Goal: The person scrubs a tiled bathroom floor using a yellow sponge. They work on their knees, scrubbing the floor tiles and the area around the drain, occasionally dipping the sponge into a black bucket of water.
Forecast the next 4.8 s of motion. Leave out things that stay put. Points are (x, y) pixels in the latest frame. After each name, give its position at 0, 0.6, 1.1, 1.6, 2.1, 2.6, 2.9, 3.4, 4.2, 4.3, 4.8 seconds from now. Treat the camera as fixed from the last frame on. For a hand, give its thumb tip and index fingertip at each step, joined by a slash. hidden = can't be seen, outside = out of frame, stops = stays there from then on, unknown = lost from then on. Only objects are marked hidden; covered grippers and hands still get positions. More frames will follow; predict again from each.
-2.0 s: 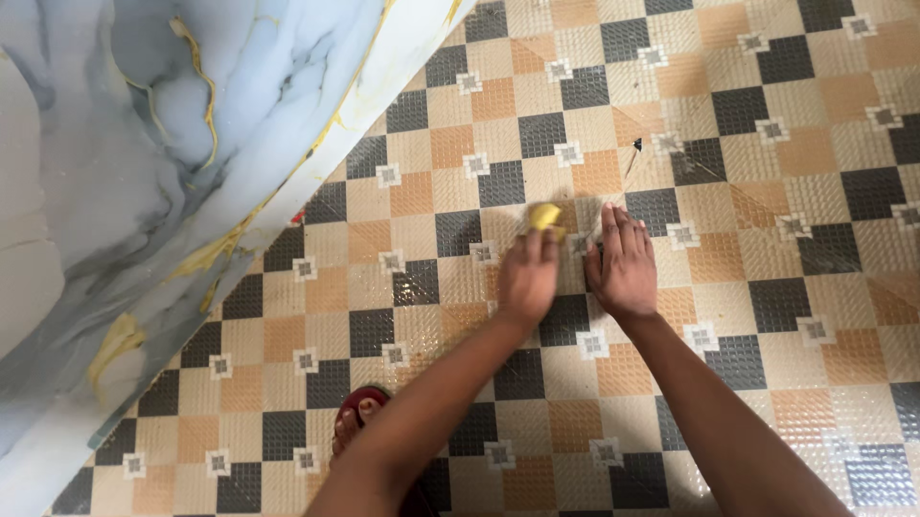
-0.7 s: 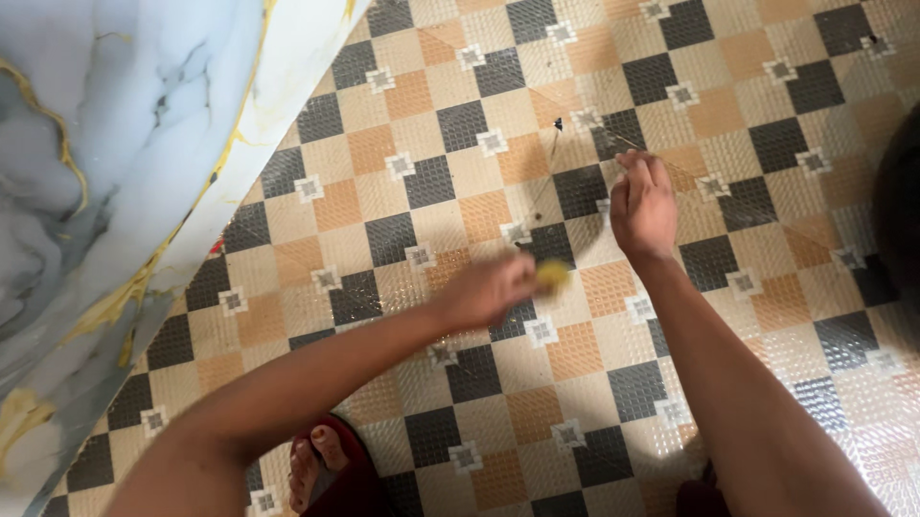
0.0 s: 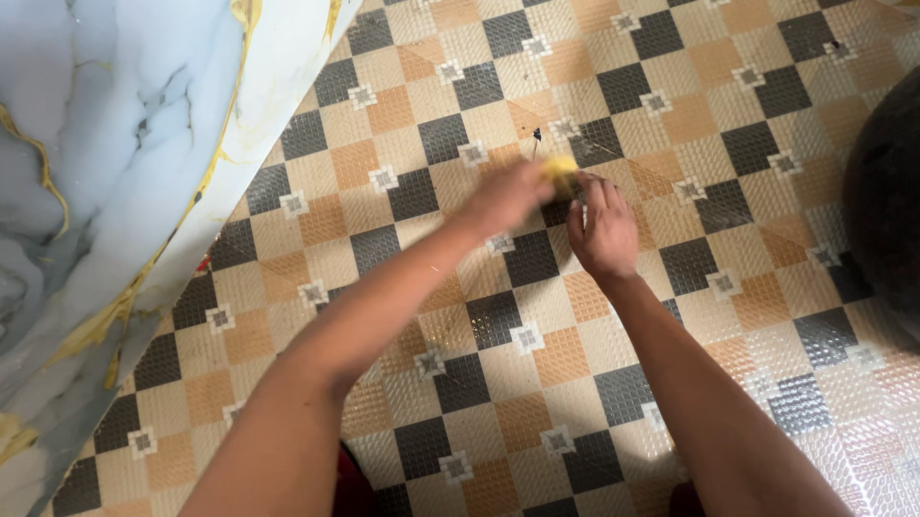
yellow sponge: (559, 172) (497, 155) (268, 159) (423, 89) (526, 123) (290, 100) (241, 182) (422, 268) (485, 202) (463, 201) (461, 178)
left hand: (551, 179)/(551, 171) (499, 166)/(490, 153) (294, 178)/(277, 170) (419, 111)/(418, 111) (506, 136)/(507, 125) (292, 129)/(285, 106) (239, 206)/(236, 186) (418, 299)/(419, 285) (475, 221)/(475, 210) (447, 213)/(446, 205) (452, 204)/(455, 185)
right hand: (578, 200)/(583, 176) (536, 226)/(534, 199) (521, 232)/(523, 199) (515, 222)/(517, 194) (515, 222)/(516, 190) (512, 228)/(512, 199) (511, 234)/(512, 208) (510, 244)/(505, 222) (512, 239)/(508, 215) (512, 237)/(511, 214) (516, 237)/(513, 205)

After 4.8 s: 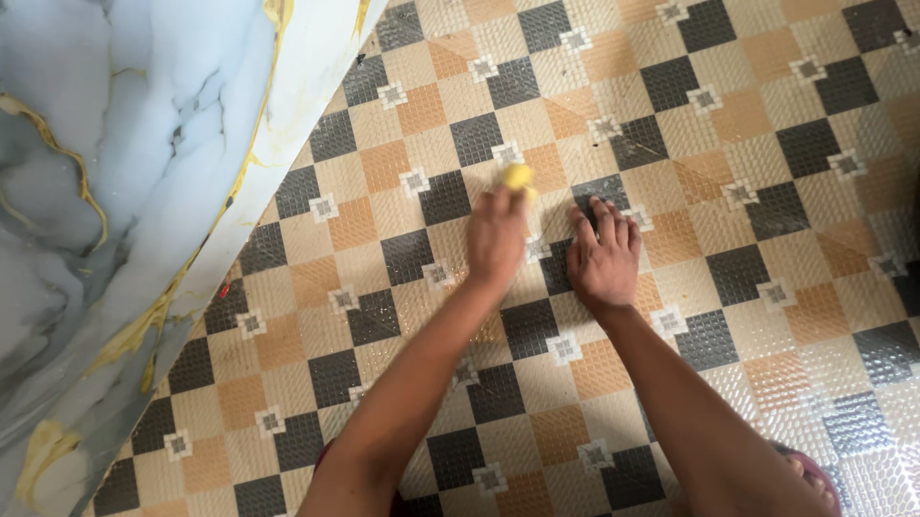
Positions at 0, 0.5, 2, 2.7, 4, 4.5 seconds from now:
yellow sponge: (517, 180) (396, 136) (507, 173) (476, 143) (473, 143) outside
left hand: (507, 207)/(510, 187) (413, 161)/(408, 149) (500, 197)/(503, 178) (479, 164)/(464, 149) (479, 161)/(476, 151) outside
right hand: (578, 242)/(576, 209) (579, 239)/(577, 206) (577, 236)/(575, 204) (578, 237)/(576, 204) (635, 158)/(624, 140) (735, 60)/(732, 38)

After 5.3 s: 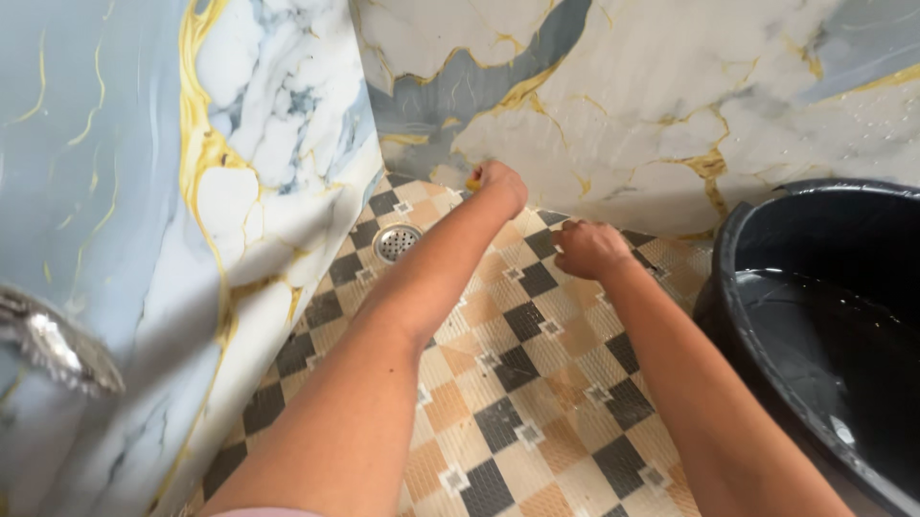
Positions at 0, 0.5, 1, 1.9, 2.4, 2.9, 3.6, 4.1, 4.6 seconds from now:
yellow sponge: (473, 182) (477, 221) hidden hidden (483, 284) (413, 321) (418, 296) (410, 275) (328, 261)
left hand: (503, 204)/(504, 198) (495, 241)/(490, 235) (468, 243)/(472, 234) (430, 266)/(436, 263) (473, 286)/(463, 282) (409, 332)/(414, 326) (407, 299)/(414, 294) (400, 284)/(406, 278) (332, 271)/(325, 266)
right hand: (561, 258)/(557, 246) (548, 242)/(545, 228) (513, 217)/(508, 208) (499, 241)/(498, 234) (500, 252)/(489, 240) (500, 284)/(476, 257) (470, 290)/(475, 264) (455, 289)/(450, 269) (448, 287)/(447, 260)

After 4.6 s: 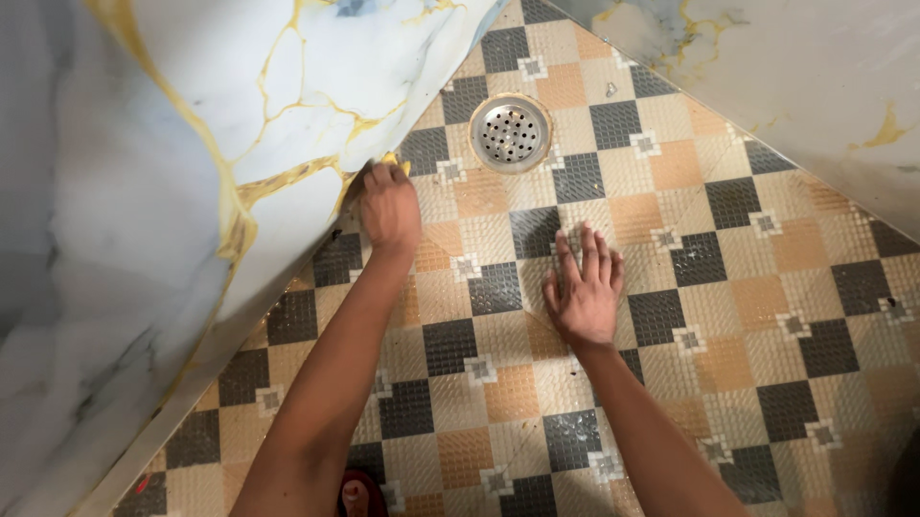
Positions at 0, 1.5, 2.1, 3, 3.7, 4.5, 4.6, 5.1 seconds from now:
yellow sponge: (394, 164) (478, 165) (519, 138) (481, 103) (476, 81) (489, 159) (466, 147) (523, 118)
left hand: (396, 182)/(389, 169) (482, 184)/(472, 182) (506, 162)/(506, 157) (477, 136)/(476, 129) (485, 111)/(483, 100) (465, 174)/(472, 171) (441, 160)/(442, 157) (505, 147)/(507, 128)
right hand: (552, 273)/(564, 232) (551, 279)/(556, 244) (547, 278)/(553, 242) (548, 276)/(554, 241) (542, 277)/(550, 241) stops

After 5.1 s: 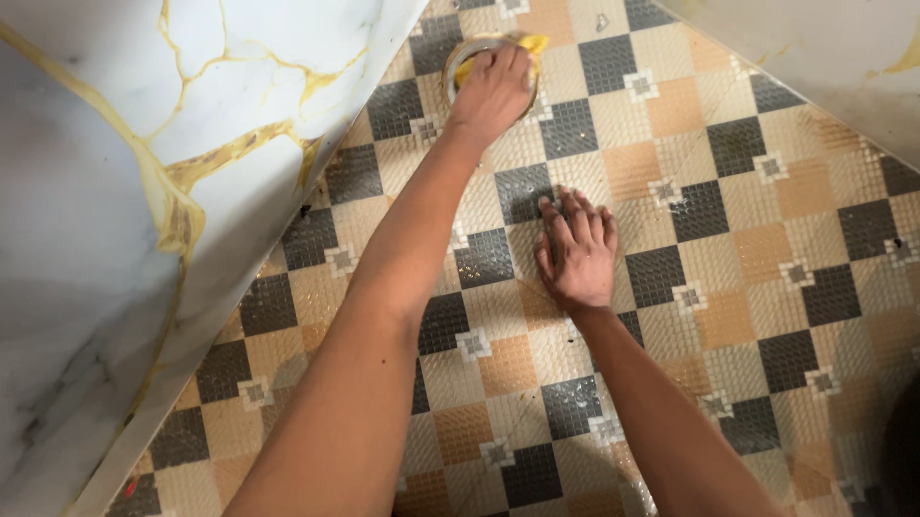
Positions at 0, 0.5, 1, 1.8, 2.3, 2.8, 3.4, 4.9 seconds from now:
yellow sponge: (523, 47) (438, 84) (463, 42) (504, 67) (481, 133) (480, 103) (428, 93) (421, 107)
left hand: (503, 84)/(505, 60) (468, 103)/(460, 107) (477, 65)/(465, 63) (494, 100)/(489, 94) (487, 112)/(495, 109) (471, 99)/(474, 79) (446, 118)/(435, 119) (423, 155)/(422, 114)
right hand: (543, 237)/(547, 199) (538, 242)/(546, 201) (536, 240)/(549, 195) (536, 245)/(545, 197) (539, 245)/(552, 200) (541, 238)/(552, 195) (543, 237)/(553, 196) (564, 241)/(572, 209)

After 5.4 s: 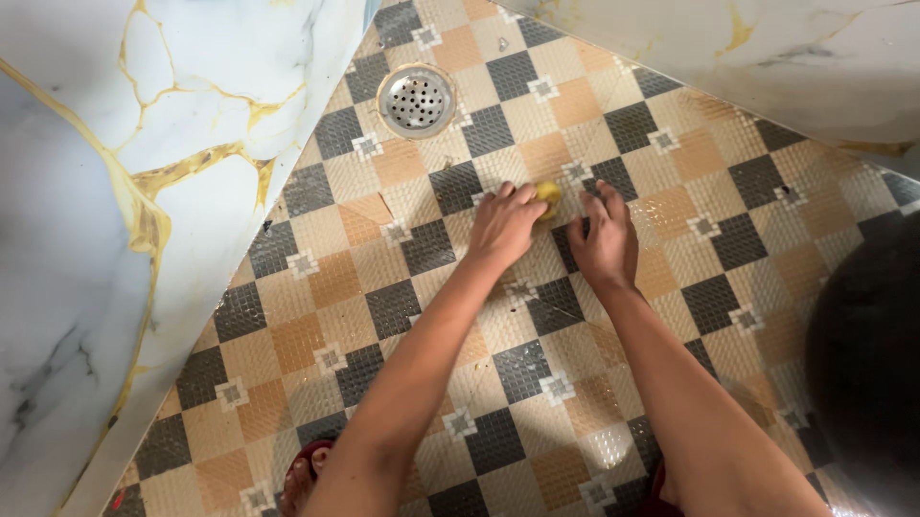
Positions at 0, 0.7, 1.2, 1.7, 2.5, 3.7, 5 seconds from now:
yellow sponge: (546, 197) (536, 237) (366, 148) (448, 164) (497, 179) (522, 247) (440, 169)
left hand: (517, 216)/(538, 210) (519, 256)/(523, 246) (384, 168)/(380, 156) (427, 195)/(447, 175) (467, 200)/(490, 186) (496, 256)/(519, 247) (419, 194)/(419, 185)
right hand: (575, 217)/(585, 189) (559, 231)/(563, 204) (560, 230)/(560, 209) (566, 223)/(560, 194) (576, 189)/(572, 159) (574, 194)/(567, 175) (525, 208)/(521, 185)

